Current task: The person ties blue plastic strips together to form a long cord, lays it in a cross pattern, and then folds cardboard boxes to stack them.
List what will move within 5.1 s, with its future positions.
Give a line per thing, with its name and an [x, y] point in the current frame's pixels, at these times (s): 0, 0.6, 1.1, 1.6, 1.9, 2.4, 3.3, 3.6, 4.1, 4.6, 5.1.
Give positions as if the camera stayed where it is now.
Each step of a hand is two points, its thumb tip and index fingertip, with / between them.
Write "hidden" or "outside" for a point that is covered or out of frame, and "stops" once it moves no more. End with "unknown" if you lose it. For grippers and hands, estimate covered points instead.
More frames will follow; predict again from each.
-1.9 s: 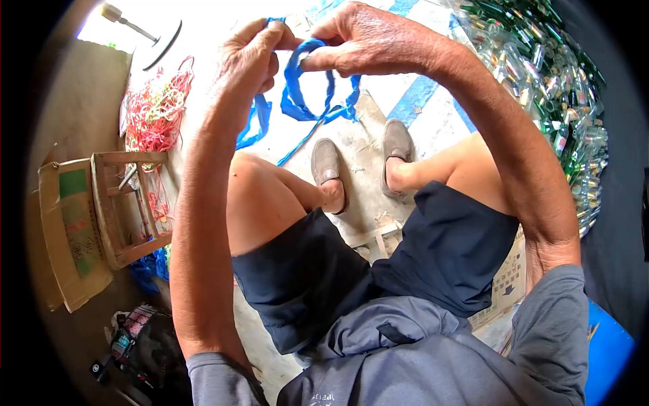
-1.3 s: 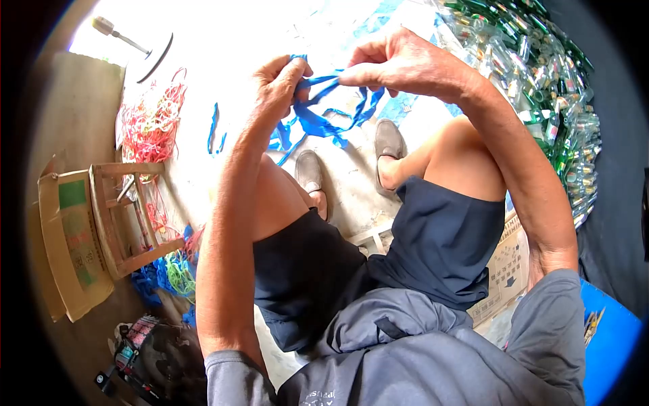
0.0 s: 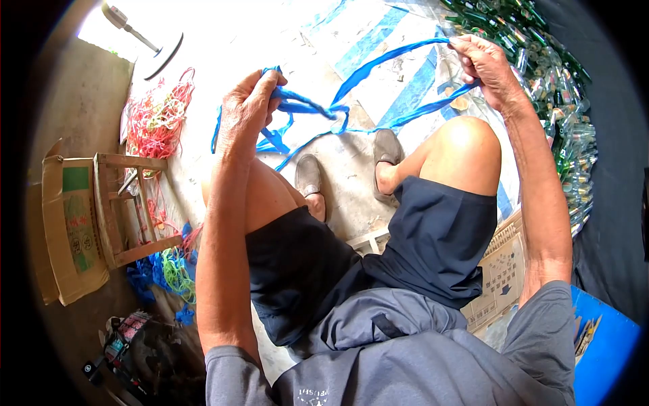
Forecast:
knotted blue plastic strips: [327, 110] [320, 109] [279, 102] [304, 94] [286, 111] [272, 111] [269, 118] [266, 118] [268, 111] [359, 106] [329, 106]
left hand: [274, 74]/[285, 84] [287, 85]/[290, 94] [265, 65]/[279, 69] [287, 44]/[301, 51] [271, 62]/[282, 66] [256, 66]/[263, 67] [244, 73]/[257, 77] [242, 76]/[255, 80] [245, 74]/[260, 79] [316, 83]/[332, 93] [316, 99]/[322, 109]
right hand: [455, 41]/[452, 50] [495, 37]/[496, 43] outside [300, 63]/[294, 80] [318, 59]/[327, 69] [380, 31]/[406, 46] unknown

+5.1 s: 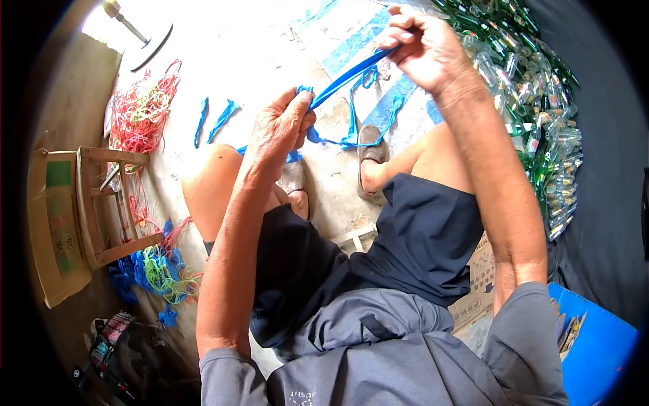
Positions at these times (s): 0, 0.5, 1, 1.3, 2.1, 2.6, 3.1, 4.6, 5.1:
knotted blue plastic strips: [322, 99] [330, 101] [295, 91] [285, 98] [292, 126] [293, 135] [294, 140] hidden [252, 140]
left hand: [310, 93]/[315, 102] [317, 97]/[319, 112] [297, 88]/[313, 96] [283, 92]/[302, 96] [280, 138]/[290, 153] [286, 148]/[290, 152] [283, 145]/[286, 139] unknown
right hand: [402, 7]/[392, 11] outside outside [345, 94]/[344, 101] [295, 148]/[277, 134] [304, 162]/[291, 151] [345, 161]/[342, 161] unknown

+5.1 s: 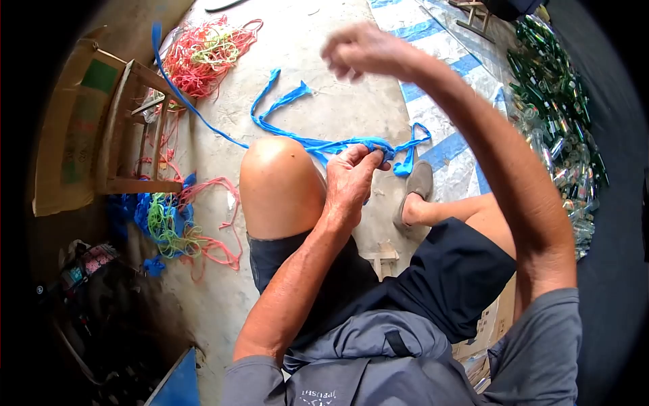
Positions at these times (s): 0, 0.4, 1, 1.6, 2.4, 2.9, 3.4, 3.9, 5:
knotted blue plastic strips: [360, 145] [359, 152] [367, 159] [371, 155] [357, 159] [361, 161] [368, 164] [371, 163] [376, 167]
left hand: [380, 152]/[382, 155] [371, 156]/[373, 157] [369, 161]/[368, 168] [366, 161]/[363, 169] [379, 173]/[379, 176] [379, 176]/[381, 180] [380, 175]/[384, 176] [383, 168]/[382, 173] [378, 165]/[375, 171]
right hand: [330, 57]/[324, 61] [371, 144]/[364, 142] [389, 171]/[375, 165] [395, 148]/[387, 144] [375, 164]/[359, 151] [377, 168]/[372, 158] [386, 169]/[379, 159] [390, 166]/[386, 157] [394, 173]/[381, 167]

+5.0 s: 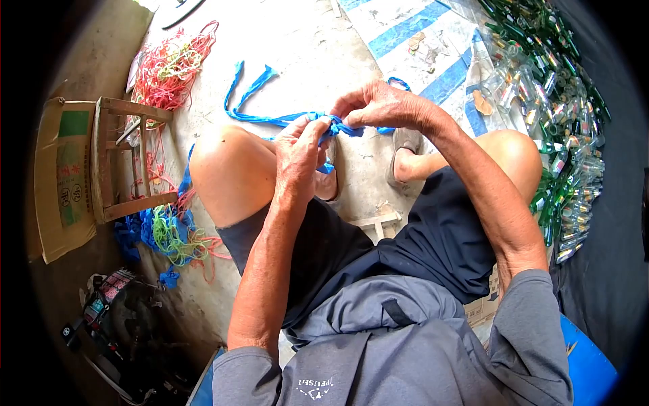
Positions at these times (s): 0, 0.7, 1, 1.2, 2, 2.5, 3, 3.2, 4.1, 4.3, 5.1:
knotted blue plastic strips: [327, 123] [331, 117] [336, 121] [336, 121] [342, 111] [346, 102] [356, 92] [358, 88] [380, 62] [382, 57] [362, 56]
left hand: [326, 120]/[325, 127] [333, 124]/[330, 135] [333, 123]/[328, 136] [332, 123]/[327, 135] [326, 123]/[322, 136] [326, 125]/[321, 136] [327, 129]/[321, 140] [325, 127]/[319, 139] [310, 122]/[311, 135] stops
right hand: [346, 125]/[335, 122] [340, 107]/[334, 105] [349, 103]/[338, 101] [354, 107]/[343, 104] [349, 89]/[355, 81] [364, 64]/[362, 60] [390, 15]/[395, 22] [402, 8]/[407, 18] outside outside outside

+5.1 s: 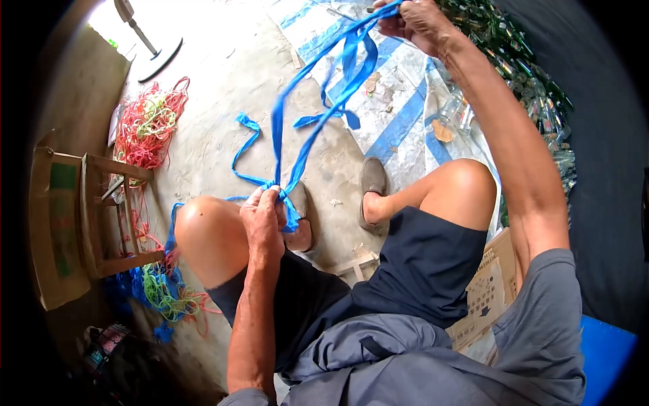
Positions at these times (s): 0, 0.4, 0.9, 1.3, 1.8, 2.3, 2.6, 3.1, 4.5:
knotted blue plastic strips: [309, 127] [305, 125] [312, 123] [318, 143] [310, 172] [302, 181] [298, 194] [294, 184] [295, 176]
left hand: [275, 186]/[274, 198] [277, 186]/[275, 198] [277, 186]/[276, 198] [280, 183]/[281, 194] [288, 167]/[294, 166] [286, 171]/[290, 173] [283, 174]/[279, 180] [272, 172]/[270, 176] [274, 180]/[277, 180]
right hand: outside [391, 4]/[383, 11] [405, 12]/[390, 14] [389, 62]/[375, 61] [323, 154]/[320, 142] [316, 173]/[302, 153] [331, 197]/[337, 196] [326, 213]/[328, 215] [316, 140]/[325, 153]

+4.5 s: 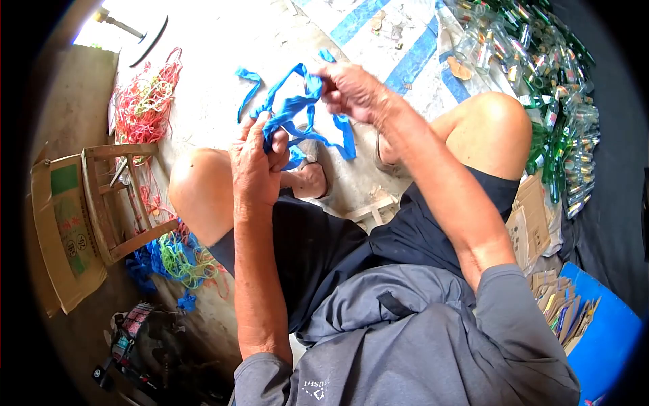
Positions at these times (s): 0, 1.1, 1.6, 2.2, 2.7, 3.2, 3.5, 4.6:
knotted blue plastic strips: [289, 110] [296, 94] [304, 87] [304, 90] [297, 68] [290, 44] [291, 77] [271, 104]
left hand: [263, 116]/[267, 117] [256, 114]/[262, 114] [254, 111]/[260, 107] [242, 111]/[251, 97] [220, 85]/[231, 76] [213, 28]/[226, 27] [225, 64]/[234, 62] [263, 126]/[270, 127]

